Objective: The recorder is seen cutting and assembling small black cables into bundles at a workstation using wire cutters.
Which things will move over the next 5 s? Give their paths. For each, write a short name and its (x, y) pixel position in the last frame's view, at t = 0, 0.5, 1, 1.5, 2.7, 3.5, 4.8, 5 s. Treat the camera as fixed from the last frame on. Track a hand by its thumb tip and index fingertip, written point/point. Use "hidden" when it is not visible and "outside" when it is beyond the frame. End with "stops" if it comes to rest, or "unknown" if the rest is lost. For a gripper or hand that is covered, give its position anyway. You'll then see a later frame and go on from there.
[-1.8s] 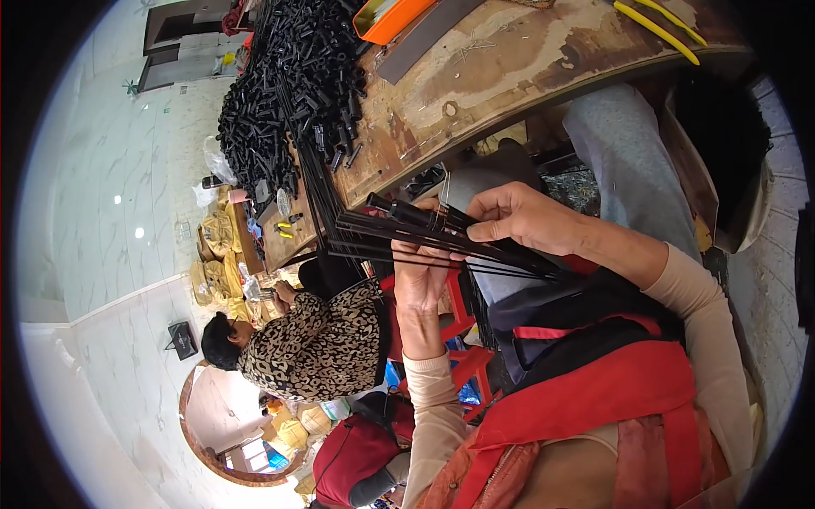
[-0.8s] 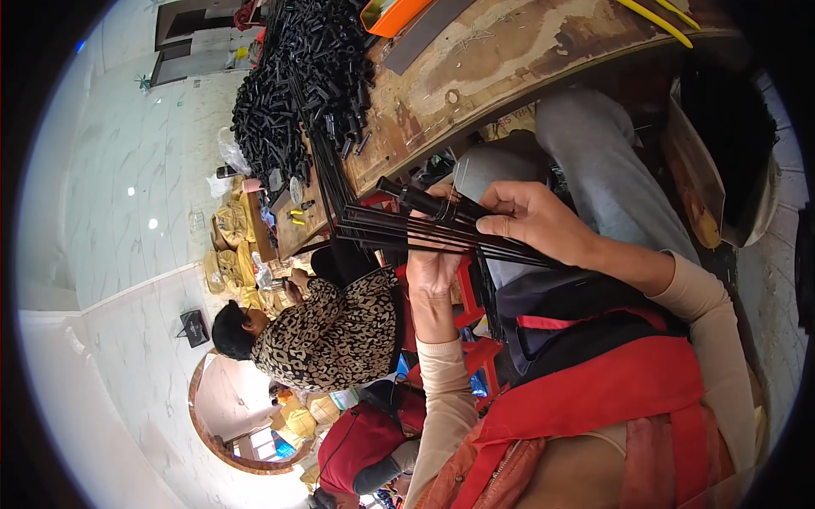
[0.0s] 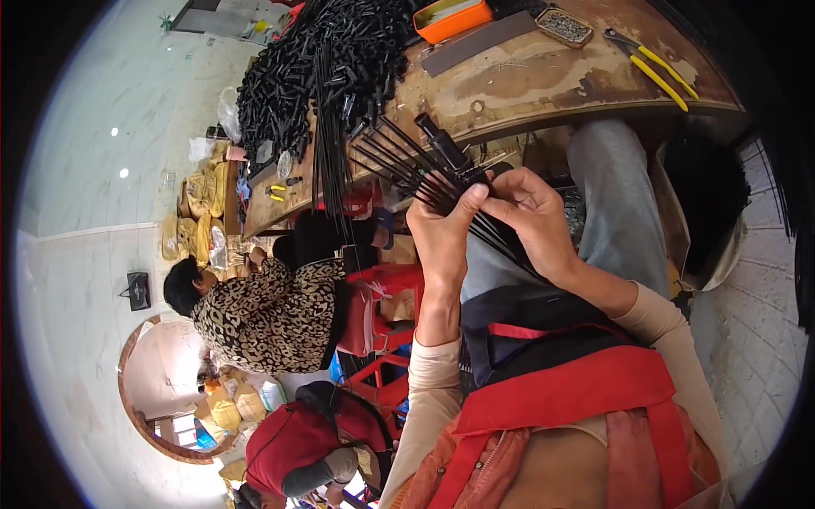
yellow-handled wire cutters: (649, 66) (649, 66) (649, 66) (649, 66) (649, 66) (649, 66) (557, 198) (549, 196)
left hand: (482, 188)/(469, 170) (474, 188)/(466, 174) (473, 186)/(467, 173) (472, 179)/(461, 173) (476, 190)/(481, 180) (483, 193)/(493, 196) (501, 210)/(513, 188) (498, 201)/(506, 181)
right hand: (487, 203)/(487, 195) (487, 203)/(484, 194) (485, 200)/(487, 194) (478, 203)/(478, 193) (485, 201)/(489, 204) (524, 214)/(513, 200) (587, 215)/(541, 180) (583, 209)/(542, 178)

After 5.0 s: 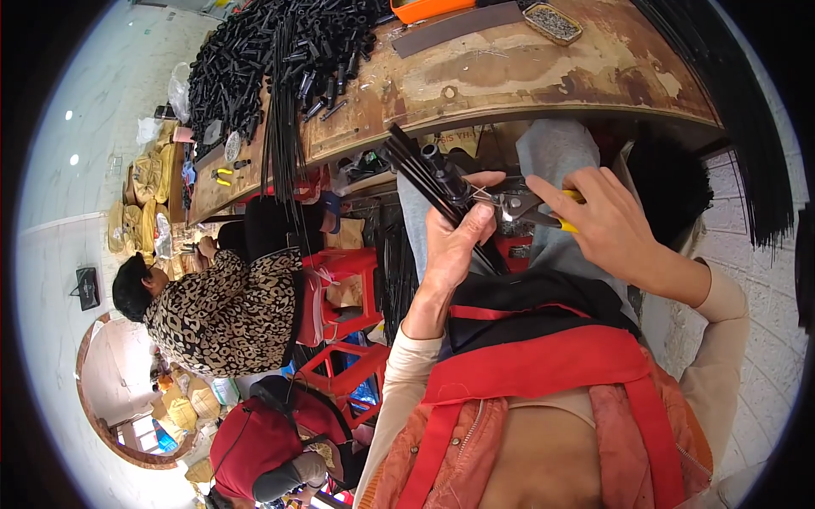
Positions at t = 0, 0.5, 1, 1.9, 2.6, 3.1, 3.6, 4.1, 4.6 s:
bundle of black umbrella ribs: (453, 207) (460, 204) (473, 212) (469, 208) (457, 218) (458, 220) (464, 210) (431, 199) (420, 190)
yellow-handled wire cutters: (554, 210) (542, 199) (563, 231) (554, 211) (547, 243) (553, 251) (557, 236) (520, 207) (480, 157)
left hand: (493, 206)/(495, 178) (499, 217)/(506, 180) (518, 230)/(523, 190) (505, 234)/(520, 190) (495, 240)/(505, 215) (491, 246)/(496, 225) (496, 223)/(493, 215) (460, 188)/(463, 195) (448, 185)/(449, 192)
right hand: (574, 213)/(538, 182) (555, 202)/(524, 164) (576, 254)/(572, 220) (580, 233)/(574, 193) (548, 257)/(554, 256) (554, 250)/(577, 289) (551, 245)/(586, 259) (534, 223)/(511, 192) (529, 172)/(476, 136)

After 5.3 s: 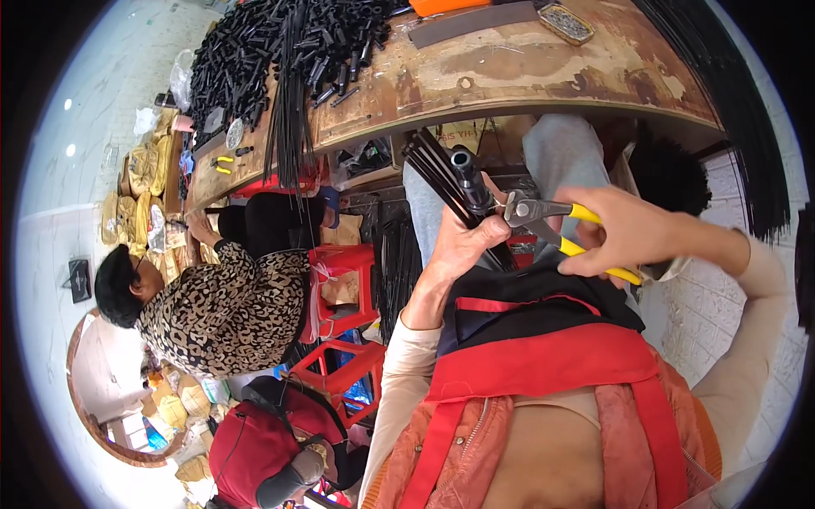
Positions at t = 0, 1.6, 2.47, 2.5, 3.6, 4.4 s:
bundle of black umbrella ribs: (467, 204) (456, 177) (454, 180) (455, 180) (464, 185) (466, 183)
yellow-handled wire cutters: (567, 228) (540, 164) (538, 172) (541, 179) (548, 204) (552, 189)
left hand: (504, 224)/(500, 210) (485, 179)/(483, 171) (492, 185)/(502, 158) (492, 185)/(502, 157) (493, 200)/(492, 186) (499, 204)/(500, 184)
right hand: (582, 269)/(571, 221) (554, 187)/(542, 148) (563, 185)/(552, 151) (564, 190)/(551, 155) (547, 209)/(544, 226) (567, 199)/(551, 186)

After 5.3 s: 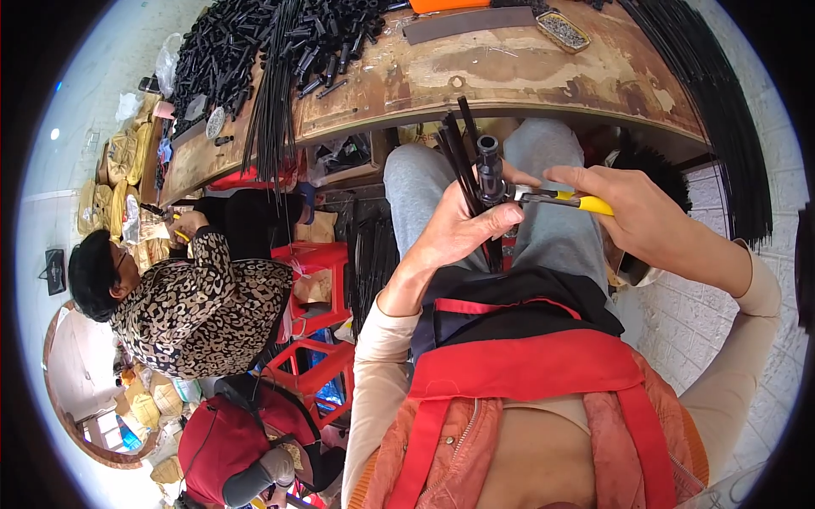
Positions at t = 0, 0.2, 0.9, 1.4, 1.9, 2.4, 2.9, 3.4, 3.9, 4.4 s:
bundle of black umbrella ribs: (481, 191) (479, 190) (479, 193) (470, 161) (485, 141) (481, 176) (470, 178) (482, 190) (484, 192) (467, 188)
yellow-handled wire cutters: (573, 200) (568, 201) (566, 214) (591, 73) (574, 21) (597, 8) (571, 119) (560, 191) (555, 202) (523, 157)
left hand: (523, 214)/(531, 186) (523, 211)/(531, 187) (525, 209)/(524, 193) (505, 170)/(504, 133) (506, 138)/(519, 135) (506, 181)/(517, 169) (462, 177)/(503, 150) (466, 185)/(522, 170) (472, 191)/(521, 167) (445, 175)/(500, 143)
right hand: (585, 210)/(558, 179) (575, 214)/(556, 187) (566, 226)/(559, 205) (599, 93)/(593, 74) (580, 33)/(580, 27) (574, 17)/(571, 22) (537, 153)/(531, 143) (530, 193)/(526, 178) (534, 199)/(523, 175) (520, 182)/(527, 178)

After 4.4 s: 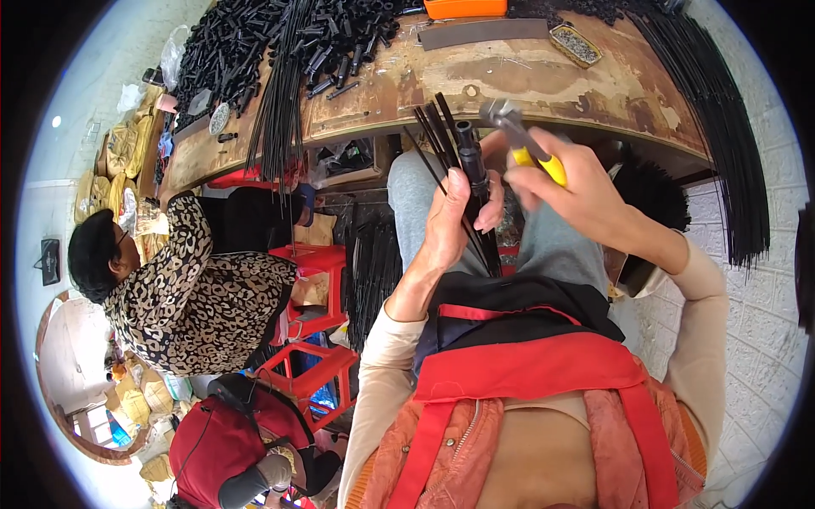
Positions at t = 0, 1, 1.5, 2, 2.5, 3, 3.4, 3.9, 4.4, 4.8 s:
bundle of black umbrella ribs: (469, 183) (477, 189) (491, 162) (371, 158) (607, 185) (514, 189) (514, 197) (519, 187) (534, 179) (533, 135)
yellow-handled wire cutters: (527, 148) (565, 220) (571, 168) (640, 73) stops
left hand: (449, 168)/(501, 142) (463, 173)/(515, 181) (475, 132)/(521, 152) (232, 166)/(274, 132) (460, 170)/(500, 169) (505, 170)/(505, 144) (507, 175)/(502, 158) (521, 170)/(506, 159) (523, 174)/(525, 157) (525, 117)/(524, 110)
right hand: (520, 179)/(527, 176) (557, 231)/(559, 233) (560, 187)/(561, 168) (560, 251)/(546, 231) (722, 217)/(733, 183) (514, 180)/(504, 148) (516, 188)/(527, 166) (534, 183)/(549, 160) (550, 160)/(561, 144) (601, 13)/(607, 9)

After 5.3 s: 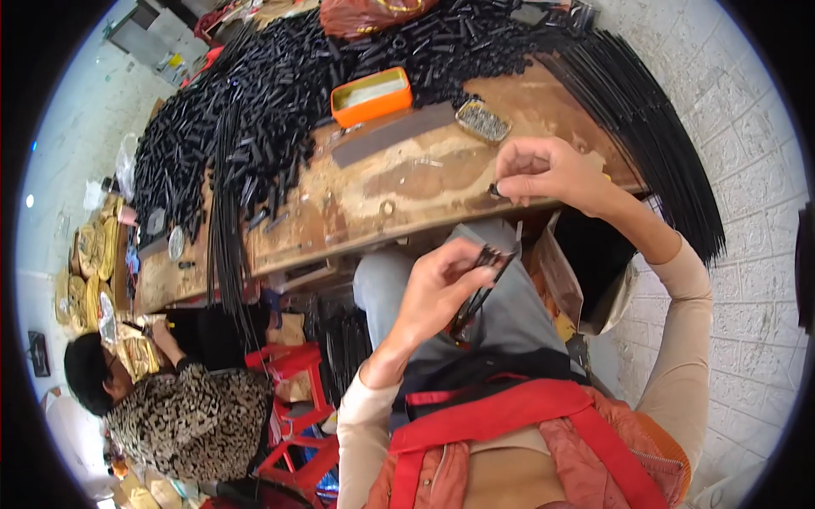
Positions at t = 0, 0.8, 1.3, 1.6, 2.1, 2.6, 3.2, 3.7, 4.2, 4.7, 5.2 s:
bundle of black umbrella ribs: (478, 290) (489, 333) (492, 338) (491, 334) (505, 329) (517, 320) (476, 304) (413, 323) (412, 329) (423, 314) (462, 305)
small black plastic notched cap: (495, 191) (515, 290) (518, 290) (517, 286) (531, 288) (541, 277) (483, 271) (366, 274) (363, 286) (384, 268) (441, 266)
left hand: (485, 272)/(487, 259) (501, 319)/(509, 287) (504, 316)/(512, 291) (504, 311)/(508, 287) (516, 304)/(517, 286) (524, 302)/(527, 287) (490, 293)/(467, 279) (395, 297)/(364, 261) (388, 298)/(372, 268) (387, 277)/(390, 247) (462, 270)/(461, 274)
right hand: (506, 188)/(505, 180) (536, 292)/(520, 274) (533, 292)/(528, 278) (536, 290)/(531, 279) (539, 301)/(551, 281) (551, 300)/(554, 278) (495, 291)/(495, 260) (419, 313)/(416, 306) (413, 313)/(414, 306) (422, 301)/(431, 295) (563, 171)/(573, 148)

